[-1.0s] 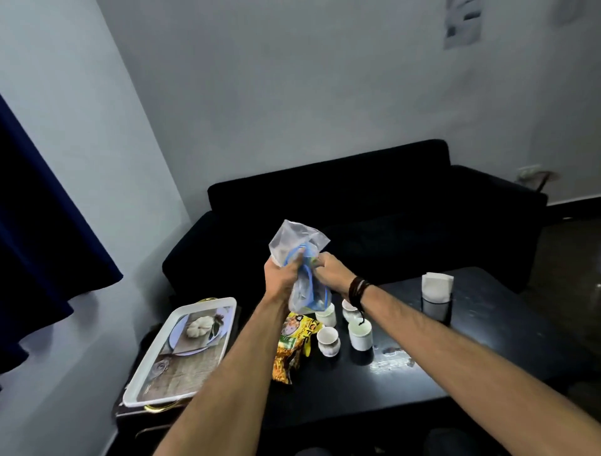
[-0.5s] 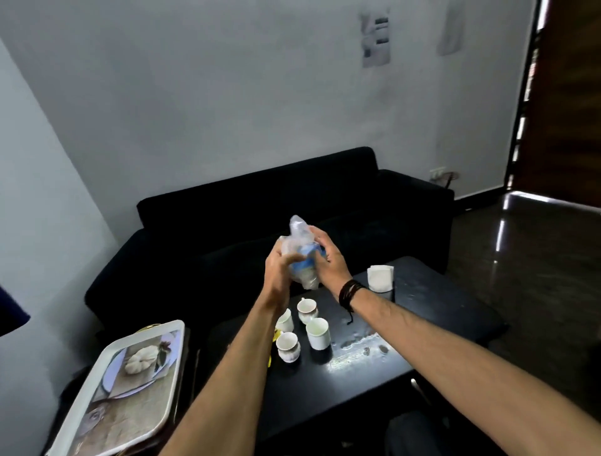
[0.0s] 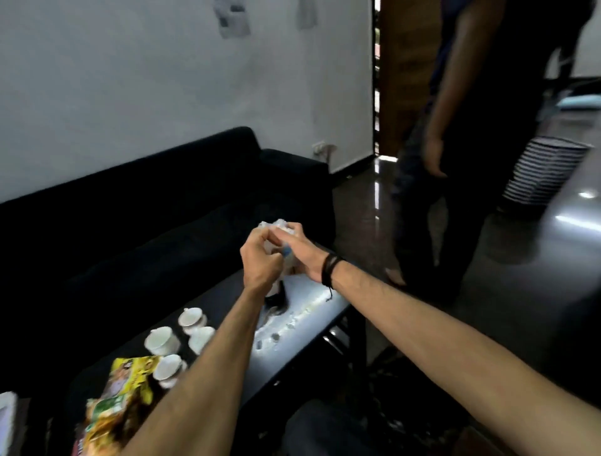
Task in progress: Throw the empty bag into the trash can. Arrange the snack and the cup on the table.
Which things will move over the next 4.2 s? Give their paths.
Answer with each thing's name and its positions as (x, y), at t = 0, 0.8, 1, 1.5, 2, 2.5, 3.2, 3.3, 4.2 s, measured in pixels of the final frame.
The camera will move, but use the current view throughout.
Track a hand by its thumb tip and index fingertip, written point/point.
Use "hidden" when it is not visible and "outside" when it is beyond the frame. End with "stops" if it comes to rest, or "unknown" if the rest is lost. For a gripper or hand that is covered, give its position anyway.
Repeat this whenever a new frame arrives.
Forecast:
clear plastic bag with blue print: (281, 244) (417, 381) (417, 390) (420, 411) (420, 411) hidden hidden hidden hidden
yellow snack packet: (131, 376) (131, 376) (131, 376) (131, 376) (131, 376) (131, 376) (131, 376) (131, 376) (113, 372)
green snack packet: (111, 409) (111, 409) (111, 409) (111, 409) (111, 409) (105, 417) (97, 427) (101, 424) (124, 413)
dark red snack packet: (100, 438) (100, 438) (100, 438) (100, 438) (100, 438) (69, 452) (79, 455) (80, 453) (84, 454)
left hand: (278, 257)/(280, 248) (393, 363)/(389, 357) (387, 377)/(384, 368) (387, 356)/(380, 336) (299, 315)/(286, 293) (121, 411)/(97, 394) (98, 431)/(64, 444) (102, 434)/(66, 444) (125, 430)/(106, 418)
right hand: (274, 228)/(274, 231) (416, 381)/(418, 367) (406, 393)/(410, 382) (413, 341)/(412, 331) (339, 283)/(338, 262) (169, 346)/(156, 323) (121, 444)/(114, 418) (128, 434)/(117, 417) (113, 375)/(110, 363)

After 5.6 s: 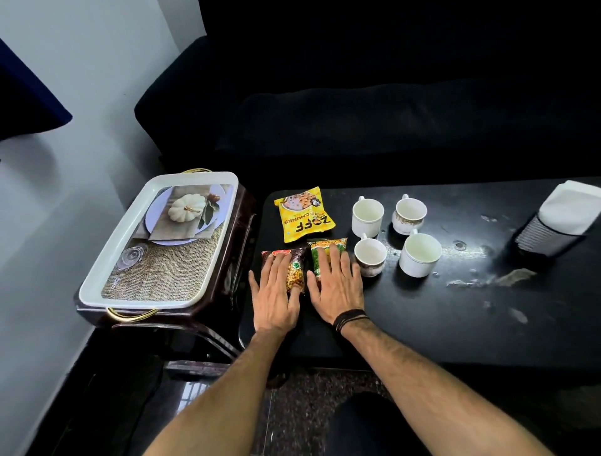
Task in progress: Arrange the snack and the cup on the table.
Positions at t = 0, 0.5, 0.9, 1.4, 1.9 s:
green snack packet: (329, 259) (329, 272) (329, 272) (335, 263) (332, 273)
dark red snack packet: (285, 269) (284, 268) (284, 269) (286, 268) (266, 288)
left hand: (294, 285)/(286, 254) (295, 281)/(288, 254) (297, 279)/(290, 252) (297, 283)/(288, 255) (318, 251)/(300, 226)
right hand: (312, 273)/(325, 252) (304, 228)/(293, 208) (300, 229)/(300, 208) (309, 263)/(319, 240) (335, 224)/(349, 204)

